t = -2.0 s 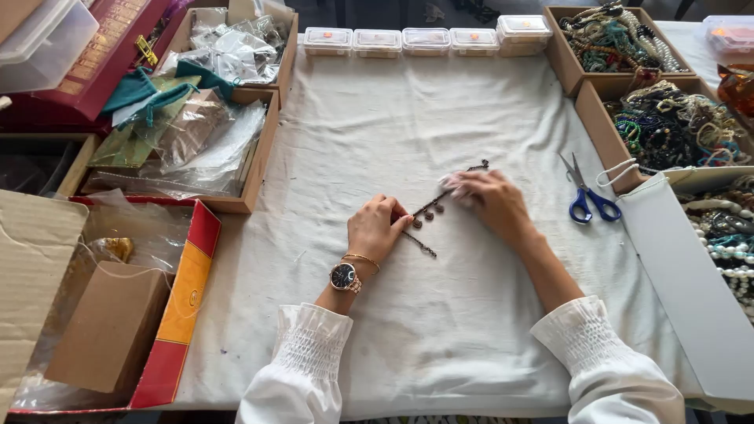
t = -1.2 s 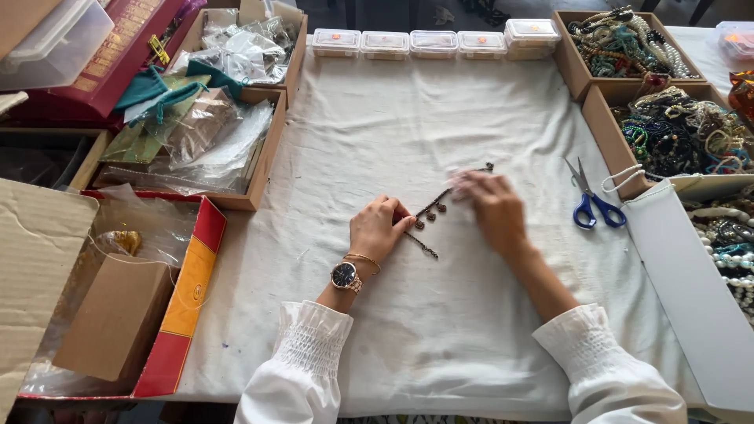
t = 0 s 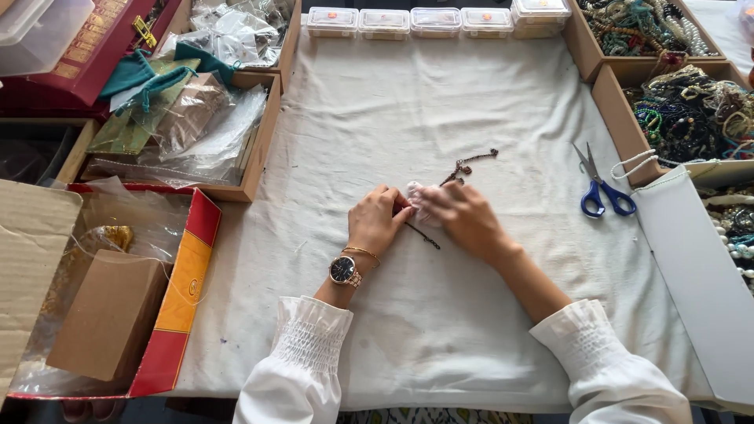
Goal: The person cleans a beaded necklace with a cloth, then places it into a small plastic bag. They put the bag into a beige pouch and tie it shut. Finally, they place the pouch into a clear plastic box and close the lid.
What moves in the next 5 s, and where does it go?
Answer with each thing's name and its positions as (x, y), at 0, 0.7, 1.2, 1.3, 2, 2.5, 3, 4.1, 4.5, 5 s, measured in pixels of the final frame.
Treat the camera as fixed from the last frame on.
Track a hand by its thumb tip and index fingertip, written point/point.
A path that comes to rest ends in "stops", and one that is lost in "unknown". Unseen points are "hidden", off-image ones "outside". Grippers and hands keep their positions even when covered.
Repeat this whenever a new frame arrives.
dark beaded necklace with round charms: (443, 185) (437, 196) (436, 193) (437, 192) (427, 206) (428, 204) (429, 203) (435, 197) (427, 206) (428, 200)
pale pink cleaning cloth: (423, 201) (467, 177) (468, 173) (467, 178) (435, 197) (440, 191) (436, 197) (453, 178) (430, 192) (432, 187)
right hand: (428, 213)/(416, 198) (467, 187)/(463, 177) (475, 181)/(468, 174) (470, 181)/(469, 170) (441, 211)/(435, 200) (453, 203)/(440, 192) (445, 208)/(440, 198) (472, 191)/(461, 178) (449, 208)/(433, 193) (451, 204)/(437, 190)

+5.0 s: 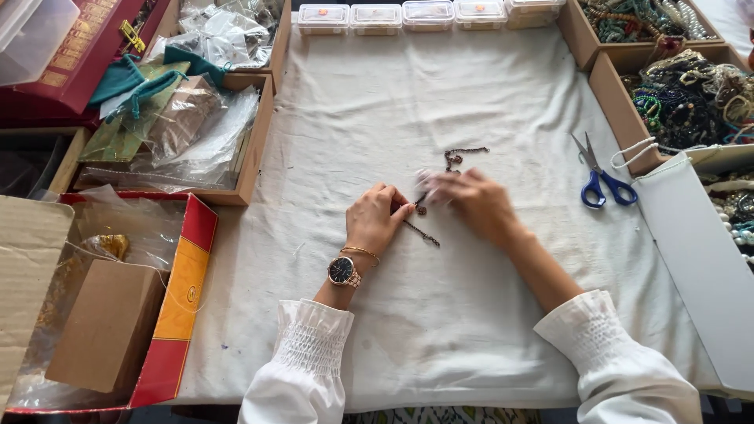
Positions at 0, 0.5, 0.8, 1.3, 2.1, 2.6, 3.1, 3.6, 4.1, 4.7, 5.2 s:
dark beaded necklace with round charms: (424, 198) (425, 197) (443, 184) (434, 190) (429, 184) (450, 193) (453, 194) (453, 195) (459, 197) (433, 206) (429, 195)
pale pink cleaning cloth: (428, 185) (431, 186) (431, 198) (475, 165) (467, 193) (489, 176) (491, 174) (490, 178) (539, 157) (549, 171) (549, 171)
left hand: (414, 207)/(401, 207) (412, 209)/(400, 210) (412, 210)/(401, 209) (417, 209)/(403, 205) (418, 185)/(416, 178) (423, 220)/(423, 221) (418, 221)/(424, 217) (421, 220)/(421, 220) (415, 221)/(427, 217) (413, 192)/(417, 184) (400, 172)/(397, 167)
right hand: (447, 202)/(433, 187) (447, 200)/(437, 186) (436, 208)/(426, 193) (479, 169)/(480, 139) (454, 204)/(442, 175) (474, 182)/(476, 161) (491, 175)/(483, 161) (489, 178)/(488, 164) (538, 153)/(537, 145) (447, 210)/(447, 203) (444, 179)/(434, 182)

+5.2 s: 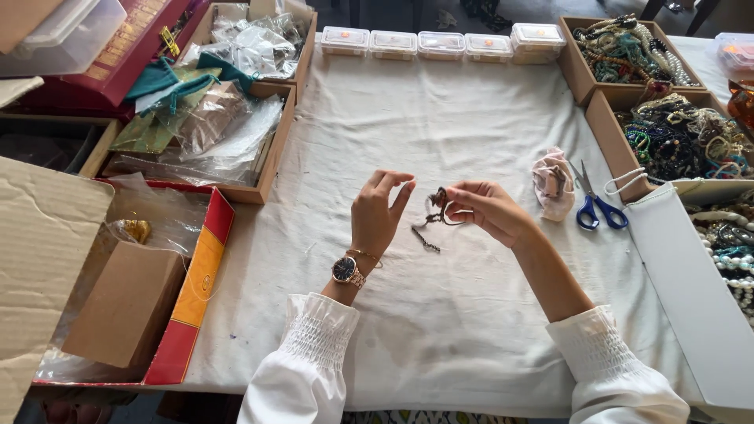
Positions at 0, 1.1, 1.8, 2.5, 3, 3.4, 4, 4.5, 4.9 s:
dark beaded necklace with round charms: (437, 206) (431, 166) (444, 168) (448, 161) (459, 174) (461, 189) (461, 177) stops
left hand: (412, 182)/(408, 178) (445, 134)/(433, 136) (452, 137)/(446, 134) (428, 158)/(414, 162) (469, 188)/(471, 167) (464, 176)/(468, 168) (475, 183)/(480, 171) (448, 160)/(486, 172) (441, 162)/(464, 178)
right hand: (452, 191)/(443, 195) (506, 200)/(507, 170) (473, 127)/(443, 143) (473, 156)/(464, 142) (472, 160)/(461, 140) (472, 162)/(463, 143) (470, 168)/(463, 152) (471, 161)/(465, 147) (473, 161)/(468, 146)

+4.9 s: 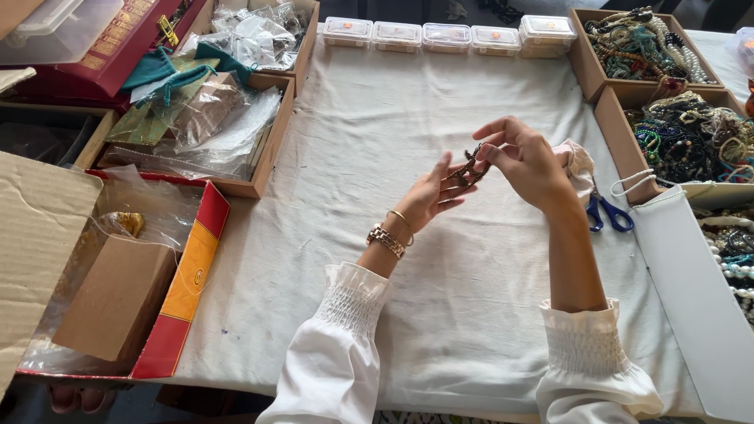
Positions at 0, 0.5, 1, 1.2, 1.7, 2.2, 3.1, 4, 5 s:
dark beaded necklace with round charms: (470, 171) (453, 181) (458, 173) (469, 160) (451, 200) (455, 191) (445, 202) (444, 216) (438, 211)
left hand: (447, 153)/(470, 169) (453, 169)/(446, 170) (447, 145)/(453, 172) (458, 169)/(465, 181) (367, 194)/(362, 195) (401, 190)/(398, 186) (381, 173)/(379, 159) (437, 190)/(440, 185) (423, 198)/(426, 206)
right hand: (480, 151)/(475, 136) (466, 197)/(463, 192) (472, 170)/(469, 168) (495, 147)/(491, 151) (499, 187)/(499, 192) (485, 198)/(485, 184) (491, 213)/(478, 201) (469, 212)/(465, 181) (460, 234)/(462, 195)

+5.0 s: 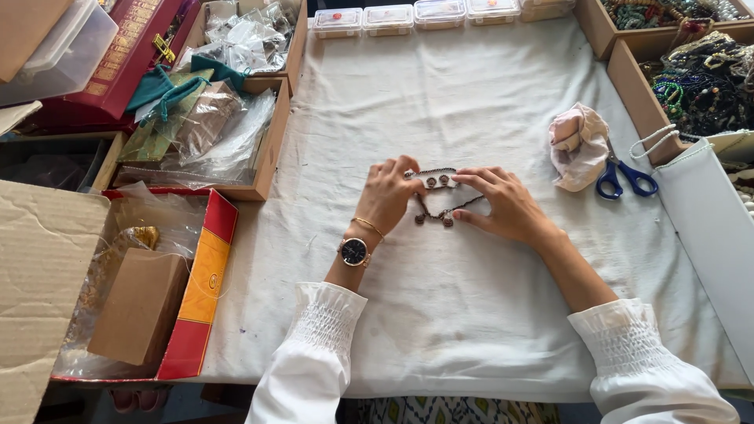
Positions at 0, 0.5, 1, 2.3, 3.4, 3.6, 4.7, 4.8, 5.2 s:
left hand: (416, 186)/(420, 194) (433, 214)/(428, 187) (416, 203)/(410, 198) (409, 200)/(408, 184) (417, 208)/(409, 195) (417, 205)/(400, 195) (397, 206)/(394, 198) stops
right hand: (455, 218)/(453, 180) (456, 206)/(453, 184) (463, 193)/(462, 189) (461, 193)/(461, 178) (450, 204)/(439, 192) (453, 202)/(445, 193) (480, 186)/(485, 180) (481, 188)/(485, 181) (488, 189)/(492, 181)

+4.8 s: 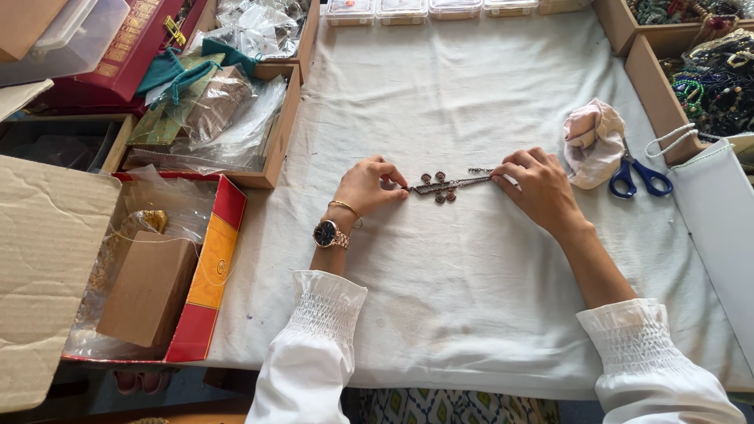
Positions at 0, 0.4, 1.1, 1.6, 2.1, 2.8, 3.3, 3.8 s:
dark beaded necklace with round charms: (444, 185) (444, 185) (447, 186) (475, 183) (459, 184) (456, 185) (478, 189) (482, 190)
left hand: (406, 197)/(405, 188) (406, 198)/(402, 190) (407, 197)/(404, 190) (475, 199)/(461, 192) (494, 189)/(487, 173) (502, 187)/(481, 190) (481, 199)/(480, 187) (482, 195)/(471, 192)
right hand: (493, 181)/(497, 174) (500, 182)/(505, 175) (501, 183)/(520, 202) (521, 186)/(510, 180) (518, 191)/(510, 184) (519, 186)/(509, 181) (512, 176)/(505, 170) (498, 189)/(491, 187)

